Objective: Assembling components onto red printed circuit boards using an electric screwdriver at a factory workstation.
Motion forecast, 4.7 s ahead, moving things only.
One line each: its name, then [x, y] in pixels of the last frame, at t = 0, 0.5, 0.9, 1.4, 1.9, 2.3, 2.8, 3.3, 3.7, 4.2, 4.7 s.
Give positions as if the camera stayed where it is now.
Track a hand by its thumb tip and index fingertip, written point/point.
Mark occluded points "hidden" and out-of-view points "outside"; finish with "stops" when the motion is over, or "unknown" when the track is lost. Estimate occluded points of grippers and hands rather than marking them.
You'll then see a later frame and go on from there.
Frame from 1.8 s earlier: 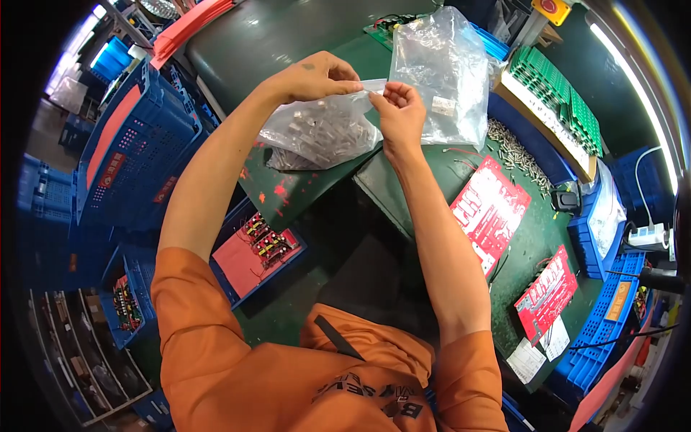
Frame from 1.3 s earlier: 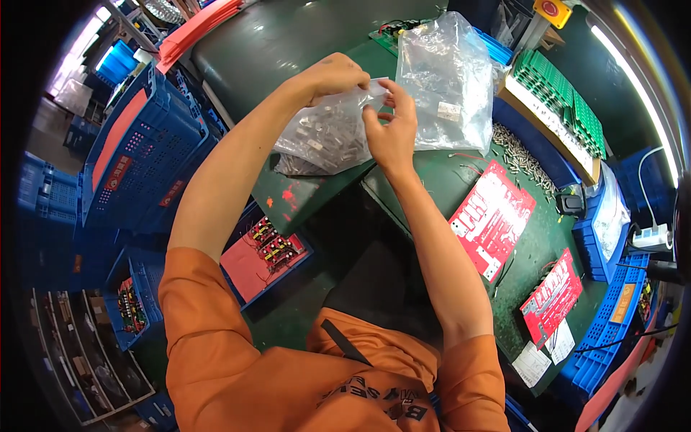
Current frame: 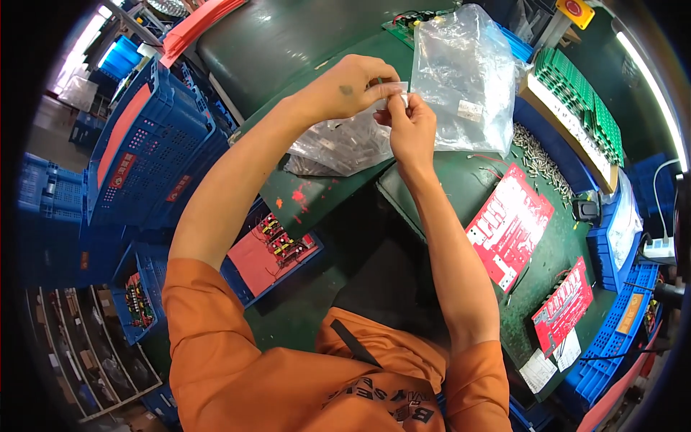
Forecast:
clear plastic bag of metal terminals: [345, 138] [344, 140] [344, 135] [341, 139] [344, 126] [336, 126] [333, 129] [340, 114] [364, 116] [353, 113] [352, 120]
left hand: [398, 90]/[395, 83] [384, 67]/[379, 68] [377, 66]/[372, 66] [362, 92]/[356, 87] [360, 67]/[351, 70] [341, 97]/[338, 97] [345, 81]/[341, 78] [304, 100]/[305, 97] [306, 97]/[305, 95] [310, 79]/[306, 79] [285, 102]/[286, 108]
right hand: [394, 91]/[385, 103] [392, 99]/[379, 106] [395, 93]/[384, 98] [376, 83]/[368, 115] [374, 94]/[368, 120] [368, 94]/[363, 128] [356, 105]/[358, 132] [318, 132]/[328, 164] [321, 92]/[302, 110] [321, 110]/[310, 134] [286, 99]/[274, 120]

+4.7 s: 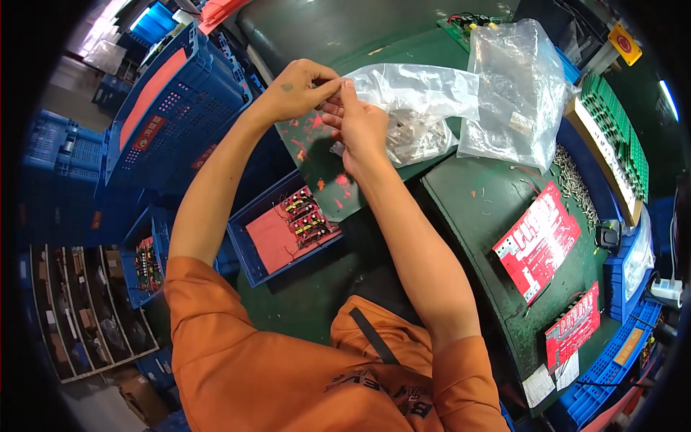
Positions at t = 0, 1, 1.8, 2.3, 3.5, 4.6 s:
clear plastic bag of metal terminals: [408, 113] [402, 117] [395, 116] [395, 113] [401, 77] [440, 95]
left hand: [342, 84]/[340, 90] [375, 111]/[381, 78] [400, 82]/[381, 77] [413, 61]/[388, 59] [403, 31]/[376, 33] [397, 59]/[383, 46]
right hand: [345, 81]/[328, 100] [468, 115]/[476, 89] [455, 67]/[456, 63] [419, 97]/[435, 109] [471, 25]/[485, 36] [474, 139]/[485, 145]

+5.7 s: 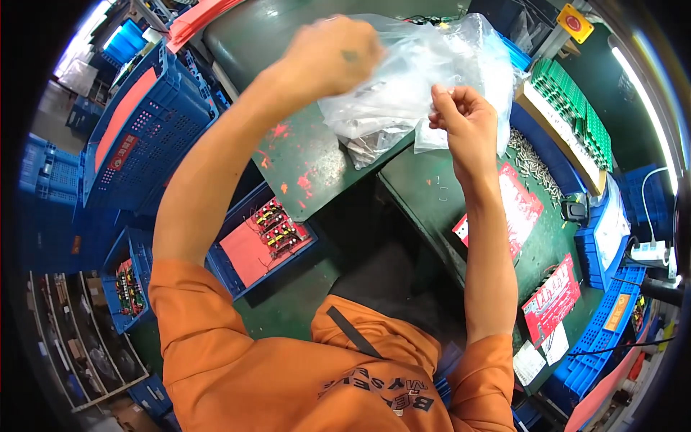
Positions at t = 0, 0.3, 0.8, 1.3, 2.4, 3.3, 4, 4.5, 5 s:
clear plastic bag of metal terminals: [383, 89] [374, 83] [379, 99] [328, 86] [327, 87] [333, 109] [331, 103] [316, 93] [340, 95]
empty clear plastic bag with label: [480, 70] [480, 70] [480, 70] [480, 70] [480, 70] [460, 79] [628, 212] [628, 214] [624, 233]
left hand: [373, 54]/[359, 52] [322, 25]/[316, 18] [382, 75]/[390, 69] [339, 99]/[347, 85] [385, 119]/[375, 94] [372, 114]/[369, 95] [379, 103]/[377, 76] [343, 80]/[340, 70] [331, 71]/[335, 66]
right hand: [435, 86]/[436, 98] [440, 112]/[446, 121] [398, 217]/[412, 206] [356, 327]/[362, 322] [344, 331]/[348, 329] [474, 108]/[495, 89] [623, 244]/[633, 236] [610, 216]/[627, 221] [567, 214]/[587, 206]

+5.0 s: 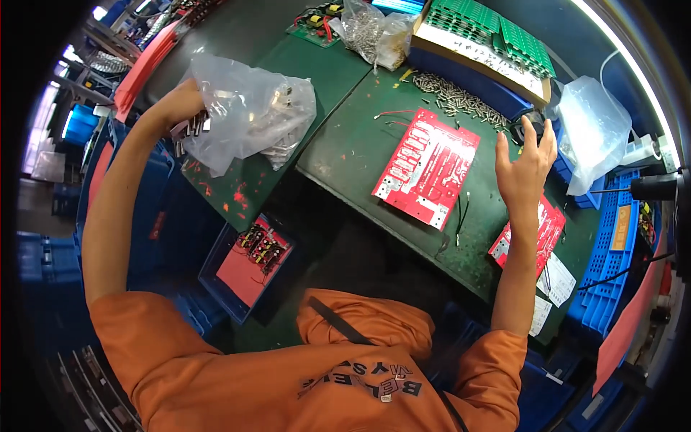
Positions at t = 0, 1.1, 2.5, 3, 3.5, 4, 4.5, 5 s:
clear plastic bag of metal terminals: [250, 110] [233, 112] [248, 107] [243, 114] stops
handful of metal terminals: [194, 125] [368, 109] [364, 101] stops
black electric screwdriver: [656, 187] [656, 187] [656, 187] [656, 187] [656, 187] [659, 183] [637, 191] [628, 225]
small metal terminal with holes: hidden hidden hidden hidden hidden [354, 143] [359, 134] [364, 125]
left hand: [220, 99]/[226, 91] [369, 87]/[357, 81] [264, 93]/[268, 83] [348, 141]/[345, 131] [381, 133]/[380, 124] [348, 132]/[360, 128] [450, 114]/[452, 102] [384, 108]/[380, 98]
right hand: [506, 135]/[528, 118] [478, 226]/[499, 197] unknown

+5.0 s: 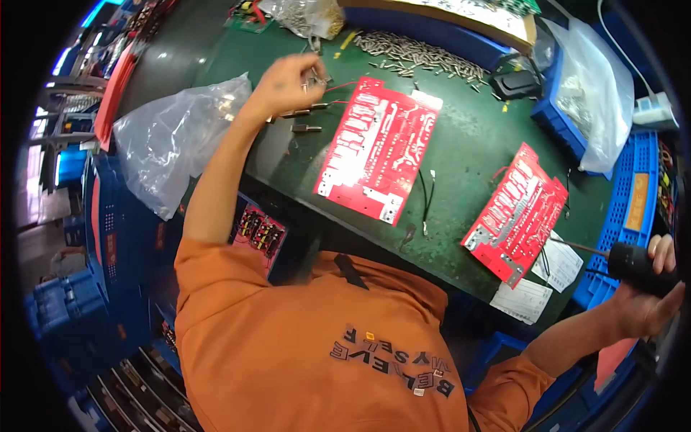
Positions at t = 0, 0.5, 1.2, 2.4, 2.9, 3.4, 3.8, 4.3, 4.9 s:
black electric screwdriver: [641, 268] [618, 280] [616, 291] [598, 400] hidden hidden hidden hidden hidden
small metal terminal with holes: [296, 116] [302, 104] hidden [438, 206] [454, 279] [477, 284] [478, 288] [485, 293] [492, 284]
small silver screw: hidden hidden hidden [482, 223] [478, 289] [501, 293] [503, 297] [509, 299] [517, 285]
left hand: [322, 87]/[316, 76] [311, 91]/[316, 98] [446, 76]/[436, 64] [477, 225]/[479, 219] [476, 281]/[480, 282] [491, 282]/[501, 288] [493, 286]/[502, 292] [501, 284]/[509, 297] [510, 272]/[517, 287]

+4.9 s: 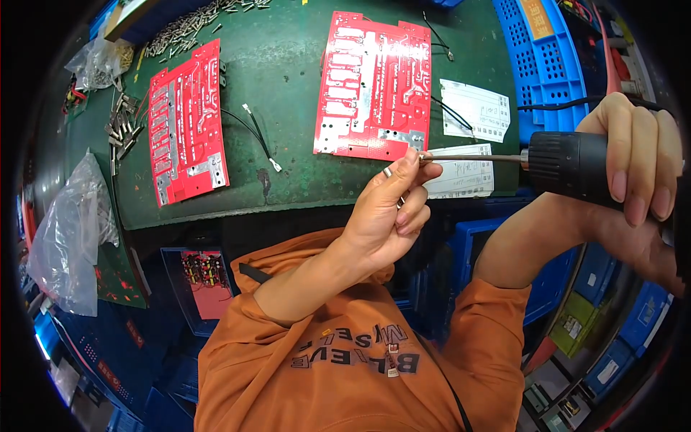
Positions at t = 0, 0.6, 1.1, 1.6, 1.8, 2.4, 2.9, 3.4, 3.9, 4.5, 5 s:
small metal terminal with holes: [390, 176] [369, 219] [386, 190] [394, 181] [397, 175] [415, 155] [415, 154] [417, 153] [418, 154] stops
left hand: [403, 148]/[426, 161] [355, 170]/[395, 189] [370, 187]/[387, 189] [389, 190]/[403, 190] [400, 182]/[412, 184] [422, 162]/[434, 170] [423, 160]/[432, 171] [425, 161]/[434, 171] [424, 163]/[434, 178] [426, 164]/[435, 183] [427, 163]/[431, 187]

